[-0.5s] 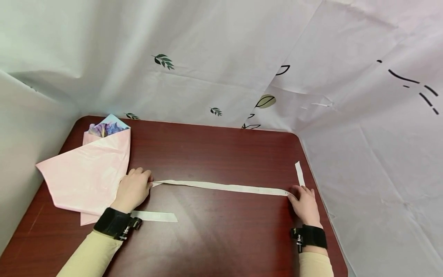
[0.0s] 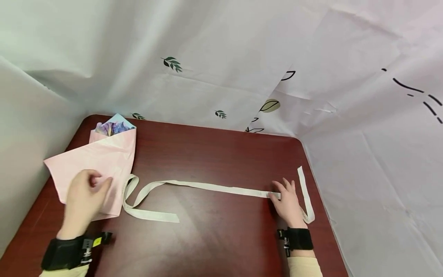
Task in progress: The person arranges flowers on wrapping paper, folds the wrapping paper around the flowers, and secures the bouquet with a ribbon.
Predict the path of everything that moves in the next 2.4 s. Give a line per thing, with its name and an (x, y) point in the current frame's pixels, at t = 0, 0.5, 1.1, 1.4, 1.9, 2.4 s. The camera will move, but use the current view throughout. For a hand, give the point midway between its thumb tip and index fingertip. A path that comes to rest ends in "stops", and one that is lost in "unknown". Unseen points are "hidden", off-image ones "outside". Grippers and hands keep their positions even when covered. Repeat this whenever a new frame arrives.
left hand: (103, 180) (73, 198) (78, 206) (79, 205) (77, 199) (75, 197)
right hand: (275, 189) (253, 186) stops

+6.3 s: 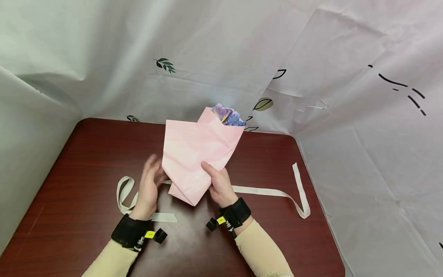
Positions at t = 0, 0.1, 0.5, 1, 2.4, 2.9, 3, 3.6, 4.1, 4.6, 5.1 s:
flower bouquet in pink wrapping paper: hidden (202, 154) (204, 153) (205, 152) (212, 149) (207, 153) (207, 153) (207, 154) (214, 161) (223, 162) (220, 163)

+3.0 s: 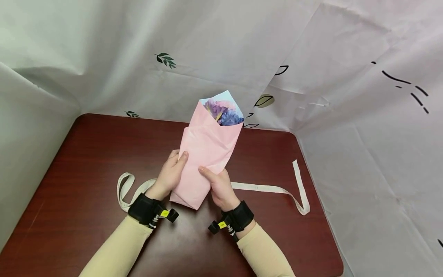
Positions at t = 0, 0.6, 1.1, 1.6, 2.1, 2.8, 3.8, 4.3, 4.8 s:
flower bouquet in pink wrapping paper: (208, 151) (208, 152) (214, 158) (224, 160) (221, 161) (217, 169) stops
left hand: (188, 153) (191, 156) (201, 170) (205, 191) (205, 194) (202, 190) (213, 190) (214, 191) (216, 196)
right hand: (200, 165) (202, 167) (211, 171) (220, 173) (218, 171) (216, 178) (223, 171) (229, 169) (213, 191)

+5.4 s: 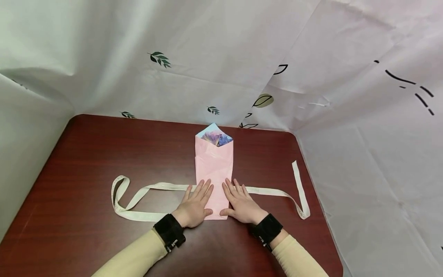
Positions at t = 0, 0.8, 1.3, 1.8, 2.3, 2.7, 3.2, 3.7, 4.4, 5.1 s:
long cream ribbon: (185, 187) (185, 187) (185, 187) (195, 189) (195, 189) (197, 189) (197, 188) (195, 189) (216, 175) (225, 177)
left hand: (213, 201) (210, 201) (204, 189) (171, 186) (176, 184) (170, 187) (181, 176) (172, 170) (218, 177) (221, 173)
right hand: (221, 200) (224, 200) (238, 189) (254, 194) (254, 193) (257, 198) (252, 185) (254, 180) (229, 175) (217, 177)

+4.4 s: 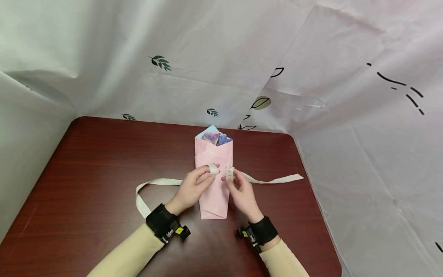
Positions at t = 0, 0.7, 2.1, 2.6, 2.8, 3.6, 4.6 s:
left hand: (216, 176) (220, 172) (226, 162) (225, 168) (223, 168) (224, 166) (215, 171)
right hand: (228, 175) (215, 176) (224, 165) (224, 168) (223, 171) (224, 173) (216, 183)

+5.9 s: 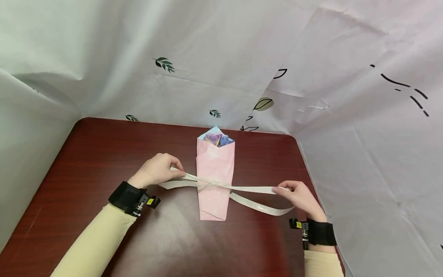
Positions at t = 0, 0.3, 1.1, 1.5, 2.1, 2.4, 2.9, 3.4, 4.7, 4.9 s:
left hand: (184, 176) (176, 176) (179, 185) (193, 188) (183, 188) (178, 187) (170, 185) (163, 183) (184, 181) (181, 183)
right hand: (277, 193) (284, 193) (269, 195) (232, 200) (245, 199) (249, 199) (253, 201) (254, 201) (232, 197) (230, 199)

